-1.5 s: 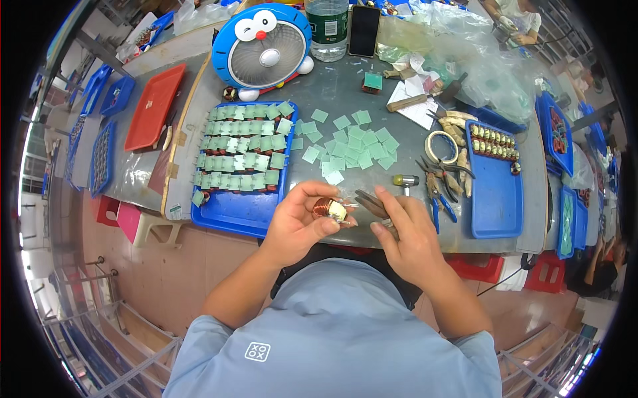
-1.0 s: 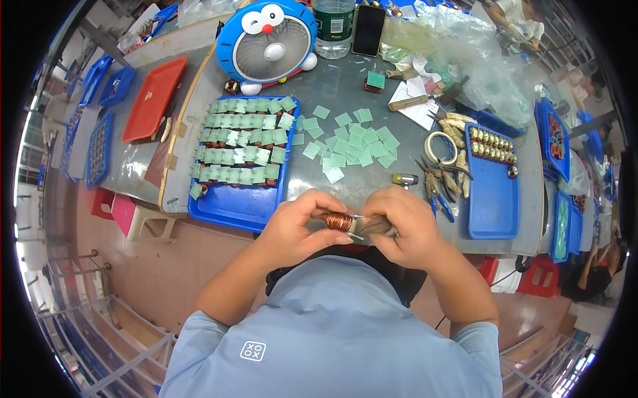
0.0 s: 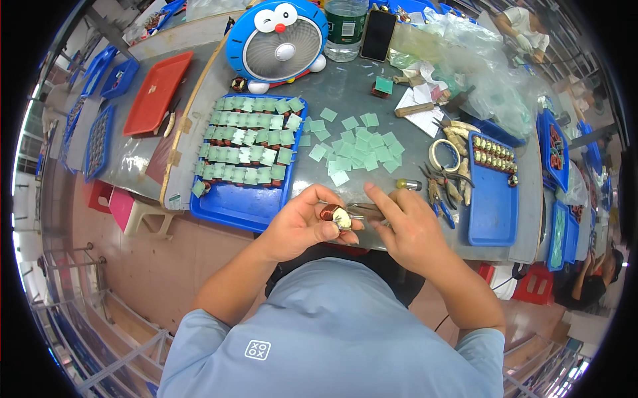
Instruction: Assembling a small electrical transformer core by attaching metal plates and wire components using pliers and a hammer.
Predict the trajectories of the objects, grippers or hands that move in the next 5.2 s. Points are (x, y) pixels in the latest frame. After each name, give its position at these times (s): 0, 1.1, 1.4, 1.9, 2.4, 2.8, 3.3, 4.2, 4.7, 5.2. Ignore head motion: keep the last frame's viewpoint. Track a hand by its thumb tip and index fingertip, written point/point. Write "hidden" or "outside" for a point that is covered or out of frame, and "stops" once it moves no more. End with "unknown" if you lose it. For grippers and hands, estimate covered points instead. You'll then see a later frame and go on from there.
copper-wound toroidal coil: (336, 216) (325, 209) (325, 210) (338, 203) (328, 208) (331, 219) (334, 234) (336, 222) (344, 223) (338, 221)
dark metal pliers: (373, 211) (368, 203) (364, 205) (370, 195) (382, 203) (372, 216) (373, 221) (369, 220) (380, 218) (374, 213)
left hand: (333, 226)/(339, 206) (326, 224)/(337, 204) (338, 227)/(329, 194) (353, 217)/(341, 195) (340, 223)/(339, 201) (335, 232)/(341, 213) (336, 240)/(351, 244) (352, 247)/(338, 209) (346, 238)/(355, 221) (341, 240)/(344, 210)
right hand: (378, 224)/(371, 189) (376, 211)/(374, 180) (366, 221)/(368, 187) (386, 208)/(383, 186) (384, 219)/(382, 189) (385, 224)/(378, 193) (382, 223)/(371, 194) (375, 235)/(376, 201) (389, 229)/(386, 200) (392, 225)/(383, 200)

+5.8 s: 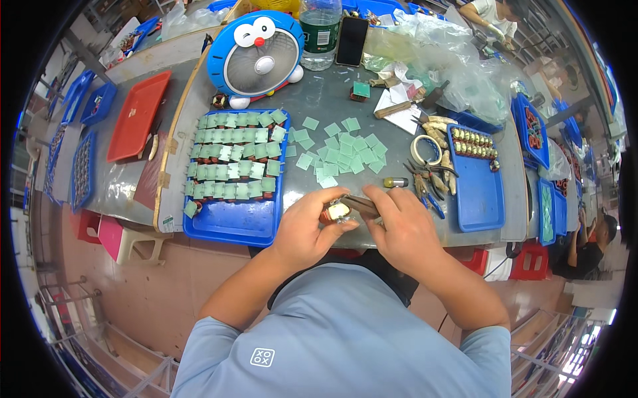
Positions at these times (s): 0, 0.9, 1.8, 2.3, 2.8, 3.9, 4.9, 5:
copper-wound toroidal coil: (335, 212) (347, 224) (341, 234) (349, 240) (332, 218) (297, 221) (344, 226) (359, 227)
dark metal pliers: (365, 207) (383, 215) (375, 220) (381, 233) (387, 225) (350, 114) (409, 224) (416, 224)
small green square plate: (351, 124) (351, 124) (351, 124) (351, 124) (351, 124) hidden (400, 218) (402, 221)
left hand: (351, 223)/(338, 194) (359, 241)/(351, 216) (347, 246)/(355, 230) (353, 251)/(365, 244) (349, 239)/(345, 215) (302, 231)/(301, 216) (350, 247)/(353, 209) (362, 247)/(364, 209)
right hand: (372, 221)/(371, 191) (394, 226)/(389, 201) (383, 229)/(376, 198) (384, 238)/(377, 209) (371, 234)/(373, 220) (356, 126)/(359, 120) (397, 228)/(383, 208) (400, 232)/(387, 210)

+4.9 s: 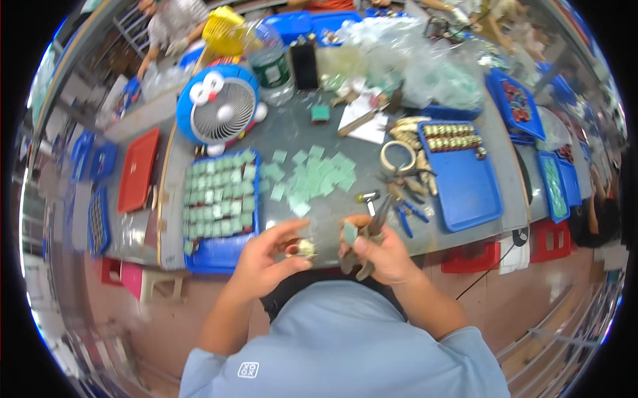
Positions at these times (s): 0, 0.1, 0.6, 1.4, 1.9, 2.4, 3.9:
copper-wound toroidal coil: (299, 249) (310, 248) (320, 256) (314, 253) (309, 247) (308, 238) (315, 255)
dark metal pliers: (369, 237) (372, 236) (384, 243) (375, 243) (369, 239) (361, 235) (367, 239)
small green square plate: (350, 234) (349, 236) (349, 249) (337, 248) (330, 245) (328, 241) (331, 250)
left hand: (307, 267)/(306, 232) (316, 266)/(313, 230) (330, 271)/(325, 243) (325, 268)/(319, 242) (318, 260)/(317, 238) (317, 264)/(318, 244) (322, 278)/(322, 251)
right hand: (353, 243)/(342, 226) (354, 247)/(342, 228) (356, 262)/(347, 236) (346, 265)/(341, 239) (340, 262)/(336, 236) (334, 257)/(333, 223) (340, 267)/(338, 231)

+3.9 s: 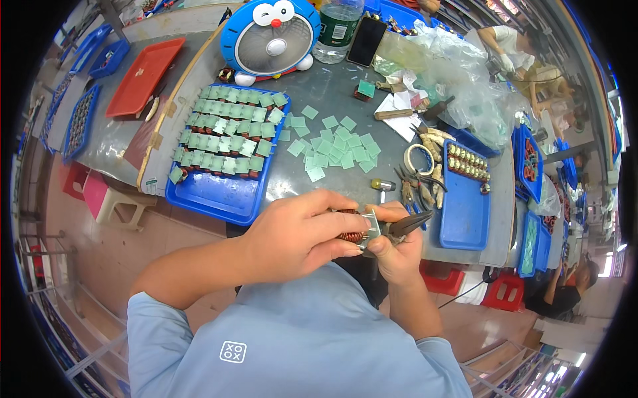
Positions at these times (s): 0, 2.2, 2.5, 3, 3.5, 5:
dark metal pliers: (401, 227) (406, 218) (408, 223) (404, 229) (404, 239) (413, 243)
small green square plate: (371, 227) (380, 223) (379, 226) (373, 231) (371, 230) (382, 236)
right hand: (366, 246)/(372, 210) (379, 241)/(376, 211) (377, 246)/(378, 213) (364, 254)/(373, 217) (357, 250)/(374, 214) (368, 258)/(390, 218)

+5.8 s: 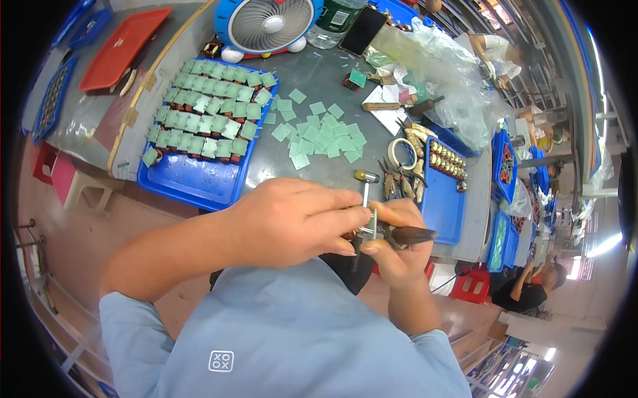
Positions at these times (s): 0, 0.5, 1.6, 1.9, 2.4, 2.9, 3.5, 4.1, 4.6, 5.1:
copper-wound toroidal coil: (349, 234) (323, 214) (352, 226) (349, 230) (342, 222) (337, 225) (346, 232) (343, 248) (329, 222) (320, 209)
dark metal pliers: (403, 236) (374, 227) (402, 238) (398, 244) (395, 236) (391, 228) (396, 235) (397, 248) (382, 236) (365, 233)
small green square plate: (372, 225) (346, 217) (375, 231) (371, 236) (368, 231) (363, 227) (366, 233) (365, 243) (348, 226) (338, 221)
left hand: (344, 251)/(362, 216) (328, 189)/(331, 202) (341, 253)/(369, 224) (337, 259)/(365, 230) (338, 260)/(362, 235) (333, 248)/(353, 233) (336, 261)/(360, 228) (329, 266)/(360, 236) (320, 245)/(345, 215) (313, 231)/(325, 175)
right hand: (358, 247)/(376, 206) (337, 240)/(350, 194) (359, 253)/(374, 209) (352, 259)/(372, 215) (351, 254)/(363, 212) (354, 249)/(360, 208) (350, 255)/(363, 211) (348, 265)/(367, 220) (333, 248)/(352, 204) (318, 242)/(342, 198)

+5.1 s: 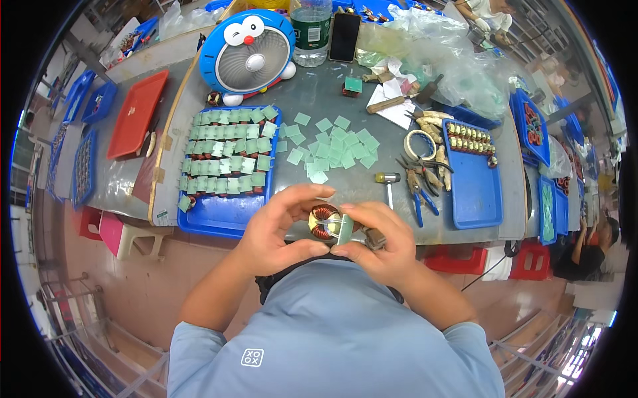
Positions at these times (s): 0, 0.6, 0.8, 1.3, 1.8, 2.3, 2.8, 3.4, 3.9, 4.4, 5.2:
copper-wound toroidal coil: (324, 222) (327, 223) (332, 223) (344, 228) (353, 242) (360, 226) (364, 246) (363, 225) (359, 230) (341, 229) (328, 218)
dark metal pliers: (374, 237) (382, 223) (385, 229) (406, 239) (410, 238) (419, 239) (422, 238) (424, 239) (418, 241) (400, 239) (378, 237)
small green square plate: (345, 230) (350, 223) (357, 226) (376, 232) (382, 232) (393, 231) (392, 235) (394, 232) (388, 236) (369, 234) (350, 227)
left hand: (321, 243)/(320, 190) (327, 239)/(332, 229) (338, 250)/(345, 230) (352, 262)/(362, 226) (355, 265)/(367, 227) (362, 261)/(378, 230) (364, 265)/(374, 230) (367, 267)/(380, 235) (361, 265)/(376, 236) (349, 266)/(357, 239) (330, 242)/(336, 200)
right hand: (331, 253)/(342, 208) (350, 244)/(350, 208) (353, 246)/(355, 209) (364, 251)/(373, 213) (372, 253)/(383, 213) (379, 255)/(391, 212) (382, 255)/(392, 218) (385, 255)/(396, 215) (379, 256)/(388, 216) (361, 256)/(369, 217) (342, 248)/(355, 210)

